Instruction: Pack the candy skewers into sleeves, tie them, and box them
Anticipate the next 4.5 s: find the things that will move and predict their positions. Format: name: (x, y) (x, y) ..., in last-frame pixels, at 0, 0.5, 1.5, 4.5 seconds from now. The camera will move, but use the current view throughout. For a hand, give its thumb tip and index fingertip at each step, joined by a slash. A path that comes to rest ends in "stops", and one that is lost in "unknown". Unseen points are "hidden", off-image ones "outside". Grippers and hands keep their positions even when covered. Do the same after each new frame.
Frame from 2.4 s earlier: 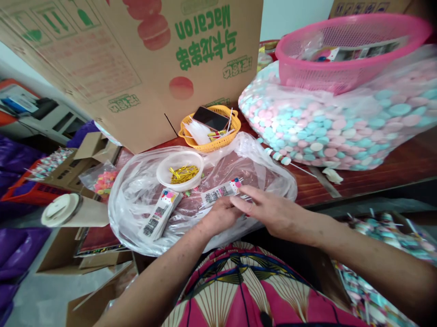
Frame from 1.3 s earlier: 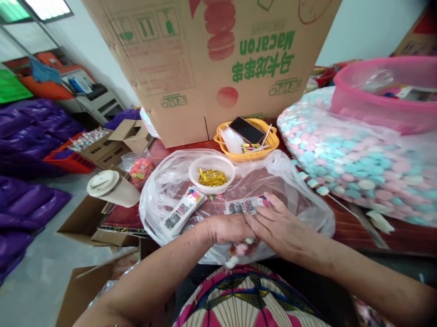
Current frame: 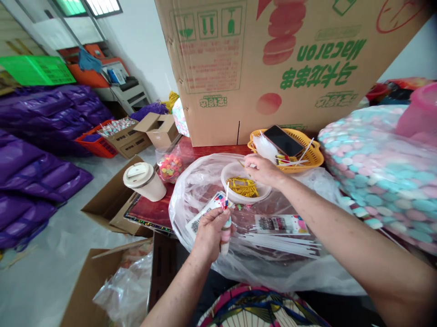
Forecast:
sleeved pastel candy skewer: (226, 232) (256, 242) (273, 265) hidden
clear printed candy sleeve: (281, 223) (281, 223) (281, 223) (294, 219)
gold twist tie: (243, 164) (256, 214) (279, 227) hidden
left hand: (232, 209)/(231, 216) (261, 219)/(259, 226) (289, 235)/(280, 217) (294, 219)/(287, 216)
right hand: (247, 170)/(247, 172) (261, 218)/(263, 224) (278, 234)/(280, 244) unknown

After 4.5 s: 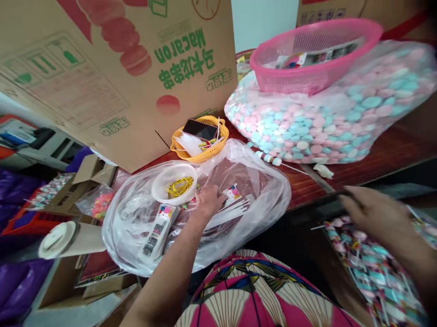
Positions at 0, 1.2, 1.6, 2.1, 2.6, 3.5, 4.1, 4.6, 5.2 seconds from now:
blue and white candy skewer: (267, 157) (267, 157) (267, 157) (268, 157) (251, 180) (227, 213) (221, 221) (215, 226) (225, 212)
clear printed candy sleeve: (227, 196) (225, 198) (227, 199) (223, 188) (205, 195) (199, 227) (218, 220) (211, 227) (220, 213)
left hand: (225, 197)/(222, 197) (236, 202)/(234, 211) (234, 201)/(235, 211) (217, 193)/(223, 194) (202, 198)/(212, 199) (232, 219)/(235, 184) (239, 234)/(238, 221) (223, 218)/(230, 217) (222, 207)/(225, 217)

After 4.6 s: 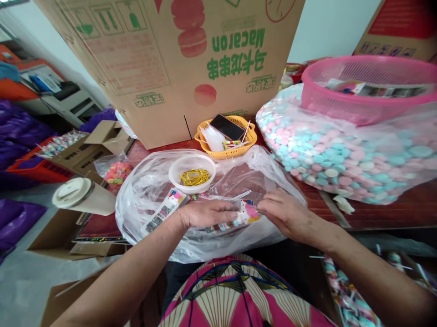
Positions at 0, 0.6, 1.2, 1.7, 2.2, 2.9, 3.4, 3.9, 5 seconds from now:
blue and white candy skewer: (227, 223) (237, 213) (218, 246) (181, 239) (145, 232) (144, 239) (157, 231) (179, 232) (198, 242)
clear printed candy sleeve: (230, 223) (239, 212) (222, 245) (191, 238) (162, 231) (160, 234) (172, 227) (191, 228) (204, 237)
gold twist tie: hidden hidden hidden hidden hidden hidden (187, 162) (190, 203) (209, 209)
left hand: (246, 218)/(248, 219) (241, 207)/(239, 217) (238, 235)/(234, 242) (218, 234)/(221, 233) (168, 213)/(172, 217) (163, 213)/(167, 218) (172, 204)/(177, 211) (191, 209)/(193, 218) (209, 208)/(210, 215)
right hand: (263, 210)/(260, 218) (247, 208)/(246, 204) (244, 228)/(230, 220) (223, 229)/(231, 241) (191, 178)/(194, 173) (187, 179)/(189, 174) (192, 170)/(193, 172) (194, 209)/(200, 214) (207, 214)/(214, 225)

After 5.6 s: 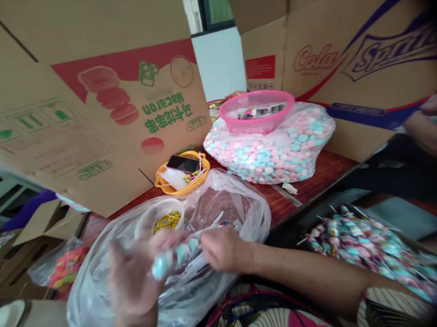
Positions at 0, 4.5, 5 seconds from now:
clear twist tie packet with red print: hidden (176, 155) (160, 236)
bundle of gold twist ties: hidden (176, 155) (160, 236)
right hand: (203, 238)/(207, 245) (174, 153)/(176, 154) (168, 240)/(168, 235)

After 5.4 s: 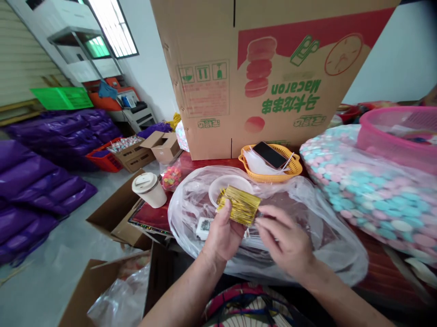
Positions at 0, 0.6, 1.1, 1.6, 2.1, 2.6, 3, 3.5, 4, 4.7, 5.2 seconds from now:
clear twist tie packet with red print: (240, 205) (241, 207) (244, 219) (244, 215) (248, 220) (247, 208) (249, 213) (252, 216) (248, 224) (244, 215) (221, 185)
bundle of gold twist ties: (240, 205) (239, 206) (242, 218) (241, 214) (245, 220) (244, 207) (246, 212) (251, 214) (246, 223) (244, 216) (221, 183)
left hand: (232, 198)/(244, 194) (235, 201)/(247, 197) (256, 225)/(257, 218) (250, 220)/(248, 214) (251, 228)/(250, 220) (241, 224)/(247, 210) (244, 222)/(253, 214) (249, 226)/(261, 217) (240, 214)/(246, 213) (243, 217)/(239, 212) (219, 182)/(216, 183)
right hand: (263, 221)/(254, 217) (262, 209)/(257, 204) (258, 211)/(259, 217) (269, 204)/(266, 204) (273, 215)/(266, 222) (246, 211)/(252, 226) (249, 210)/(253, 225) (256, 215)/(260, 232) (275, 207)/(283, 214) (265, 197)/(259, 196) (236, 178)/(236, 187)

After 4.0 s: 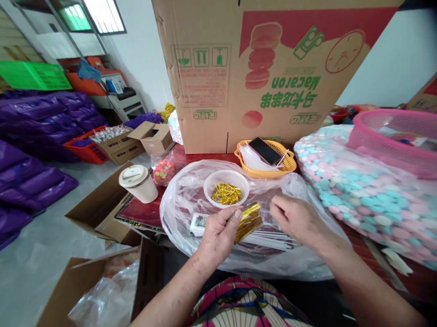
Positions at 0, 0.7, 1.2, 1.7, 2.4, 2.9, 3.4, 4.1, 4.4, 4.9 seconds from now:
clear twist tie packet with red print: (247, 222) (241, 212) (219, 181) (222, 176) (219, 168) (217, 164) (226, 172) (225, 170) (223, 166) (182, 171)
bundle of gold twist ties: (247, 222) (242, 214) (219, 181) (222, 176) (220, 170) (218, 167) (229, 188) (226, 192) stops
left hand: (238, 212)/(244, 210) (241, 214)/(237, 210) (217, 178)/(213, 178) (220, 170)/(219, 167) (222, 164)/(223, 160) (217, 165)/(218, 162) (220, 171)/(226, 164) (220, 172)/(226, 167) (222, 161)/(226, 160) (176, 161)/(180, 161)
right hand: (274, 204)/(282, 212) (262, 194)/(257, 193) (235, 174)/(234, 184) (226, 164)/(225, 171) (221, 150)/(224, 160) (227, 153)/(224, 161) (234, 166)/(228, 168) (236, 162)/(231, 166) (233, 157)/(228, 158) (220, 193)/(220, 190)

